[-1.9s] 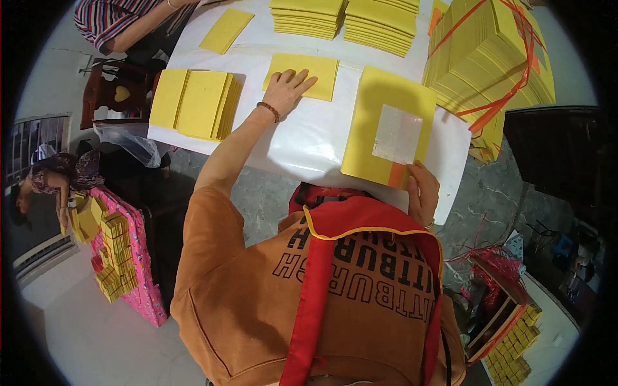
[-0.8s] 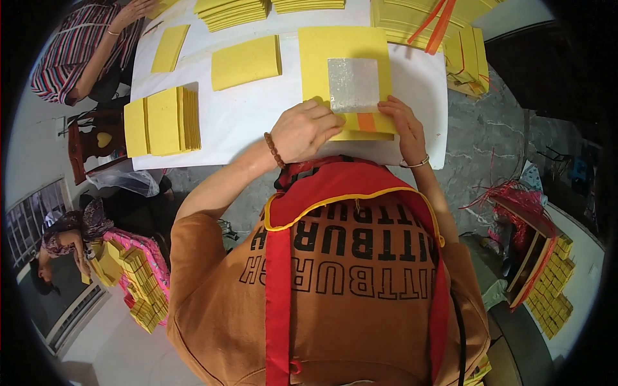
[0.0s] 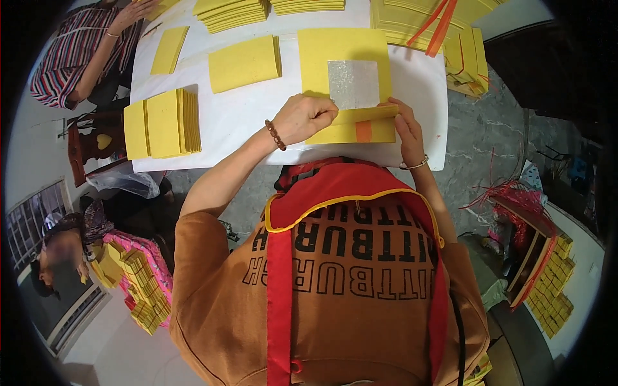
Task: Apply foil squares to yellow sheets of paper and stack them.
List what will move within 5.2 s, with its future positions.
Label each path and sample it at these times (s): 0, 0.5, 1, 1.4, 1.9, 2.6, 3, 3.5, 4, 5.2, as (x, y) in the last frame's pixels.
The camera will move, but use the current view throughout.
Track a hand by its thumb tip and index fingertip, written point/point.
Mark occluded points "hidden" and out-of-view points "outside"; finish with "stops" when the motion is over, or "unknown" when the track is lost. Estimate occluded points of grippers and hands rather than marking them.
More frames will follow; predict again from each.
yellow paper sheets with foil square: (346, 79) (347, 79) (352, 110) (349, 87) (349, 87) (347, 87) (345, 86) (322, 75) (249, 65) (243, 64)
yellow paper sheets with foil square: hidden hidden hidden hidden hidden hidden hidden (350, 108) (350, 108) (348, 81)
left hand: (331, 115)/(329, 117) (315, 130)/(331, 100) (310, 133)/(318, 121) (315, 95)/(317, 93) (315, 90)/(316, 95) (358, 107)/(364, 78) (356, 114)/(359, 82) (330, 90)/(344, 63) (253, 83)/(261, 62) (337, 128)/(333, 121)
right hand: (391, 119)/(384, 107) (381, 117)/(384, 108) (380, 140)/(378, 123) (376, 99)/(382, 80) (375, 95)/(380, 81) (372, 94)/(378, 78) (349, 139)/(365, 102) (417, 106)/(417, 84) (395, 118)/(391, 106) (386, 111)/(382, 107)

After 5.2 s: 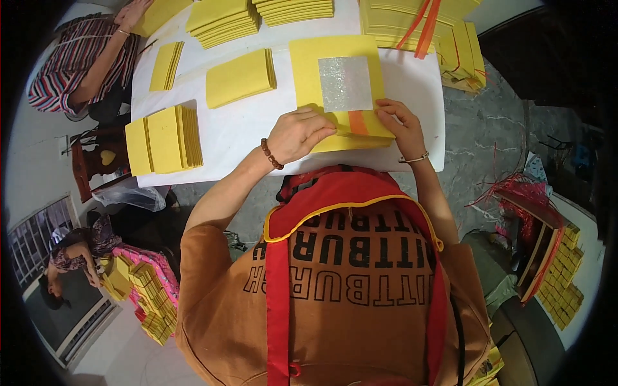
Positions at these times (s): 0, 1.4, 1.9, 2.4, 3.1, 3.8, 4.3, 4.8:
yellow paper sheets with foil square: (340, 89) (341, 92) (341, 102) (338, 95) (337, 94) (336, 94) (235, 67) (241, 79)
left hand: (332, 136)/(328, 129) (300, 118)/(320, 104) (307, 119)/(308, 116) (307, 105)/(302, 109) (351, 109)/(353, 79) (344, 130)/(352, 101) (237, 83)/(238, 58) (247, 99)/(255, 72)
right hand: (381, 115)/(377, 112) (380, 115)/(382, 98) (373, 127)/(371, 113) (369, 108)/(371, 92) (367, 103)/(370, 90) (353, 142)/(359, 112) (393, 114)/(390, 99) (388, 117)/(386, 107)

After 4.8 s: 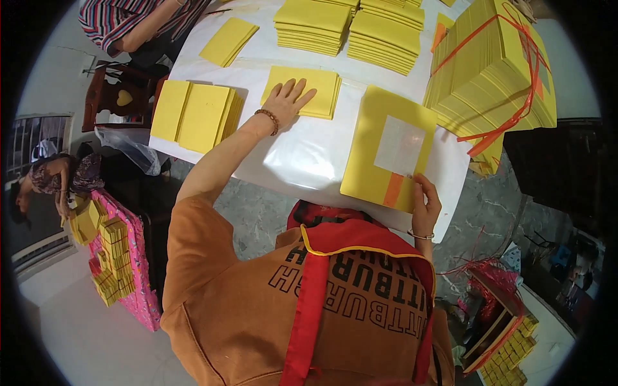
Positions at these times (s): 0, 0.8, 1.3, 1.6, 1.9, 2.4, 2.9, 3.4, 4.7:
yellow paper sheets with foil square: (389, 149) (389, 149) (389, 149) (389, 150) (391, 143) (390, 144) (391, 147) (386, 176) (393, 154)
left hand: (295, 111)/(314, 91) (345, 163)/(366, 143) (357, 199)/(376, 179) (361, 195)/(371, 182) (369, 176)/(367, 171) (366, 171)/(366, 171) (355, 160)/(374, 139) (344, 188)/(361, 181) (361, 140)/(367, 110)
right hand: (417, 185)/(418, 176) (413, 183)/(417, 169) (406, 181)/(408, 169) (412, 182)/(409, 173) (426, 187)/(409, 176) (426, 184)/(409, 173) (404, 187)/(408, 180) (402, 210)/(404, 200) (406, 169)/(414, 155)

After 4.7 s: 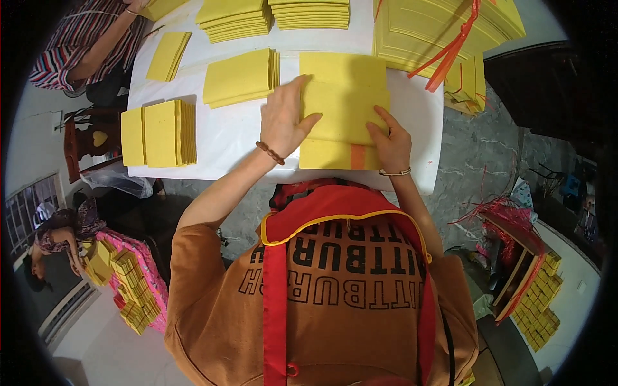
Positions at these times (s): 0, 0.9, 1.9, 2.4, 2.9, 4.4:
yellow paper sheets with foil square: (345, 114) (343, 114) (247, 78) (241, 74) stops
left hand: (309, 109)/(303, 77) (348, 145)/(358, 119) (248, 100)/(257, 74) (253, 101)/(265, 74) (331, 164)/(335, 148) (322, 155)/(330, 139)
right hand: (370, 125)/(377, 108) (358, 163)/(366, 135) (400, 139)/(398, 127) (391, 138)/(390, 129) (376, 140)/(376, 137) (374, 144)/(376, 136)

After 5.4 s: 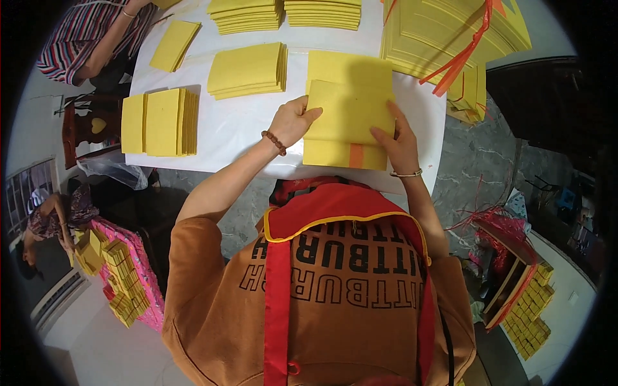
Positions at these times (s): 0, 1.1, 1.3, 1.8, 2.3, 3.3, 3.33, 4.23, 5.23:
yellow paper sheets with foil square: (350, 113) (347, 111) (346, 112) (348, 111) (350, 110) (248, 68) (249, 67) (245, 64) (245, 64)
left hand: (319, 111)/(315, 113) (358, 133)/(366, 104) (358, 138)/(368, 108) (350, 144)/(360, 115) (350, 132)/(364, 113) (248, 94)/(258, 66) (248, 94)/(257, 65) (330, 164)/(341, 136) (326, 141)/(326, 141)
right hand: (373, 129)/(380, 108) (373, 118)/(381, 104) (371, 122)/(382, 104) (347, 166)/(360, 134) (414, 136)/(406, 117) (398, 134)/(397, 122) (398, 134)/(396, 122) (381, 133)/(383, 122) (387, 132)/(384, 121)

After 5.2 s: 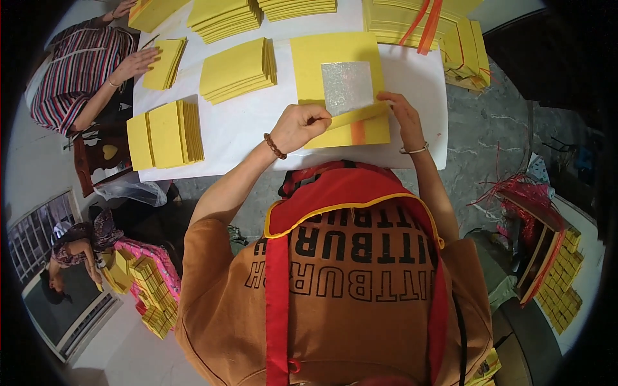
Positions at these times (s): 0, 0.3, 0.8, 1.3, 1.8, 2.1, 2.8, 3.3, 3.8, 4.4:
yellow paper sheets with foil square: (339, 84) (340, 82) (344, 104) (341, 91) (338, 89) (339, 91) (338, 90) (227, 62) (236, 68) (229, 67)
left hand: (325, 125)/(326, 125) (320, 142)/(331, 110) (304, 131)/(314, 121) (310, 94)/(311, 92) (302, 93)/(291, 83) (350, 106)/(348, 78) (347, 118)/(352, 89) (226, 75)/(237, 52) (241, 91)/(246, 65) (281, 108)/(287, 81)
right hand: (386, 106)/(381, 96) (380, 118)/(378, 108) (383, 128)/(379, 120) (374, 92)/(376, 82) (373, 90)/(375, 83) (374, 91)/(376, 86) (378, 120)/(370, 103) (390, 117)/(386, 105) (382, 123)/(378, 113) (375, 114)/(372, 105)

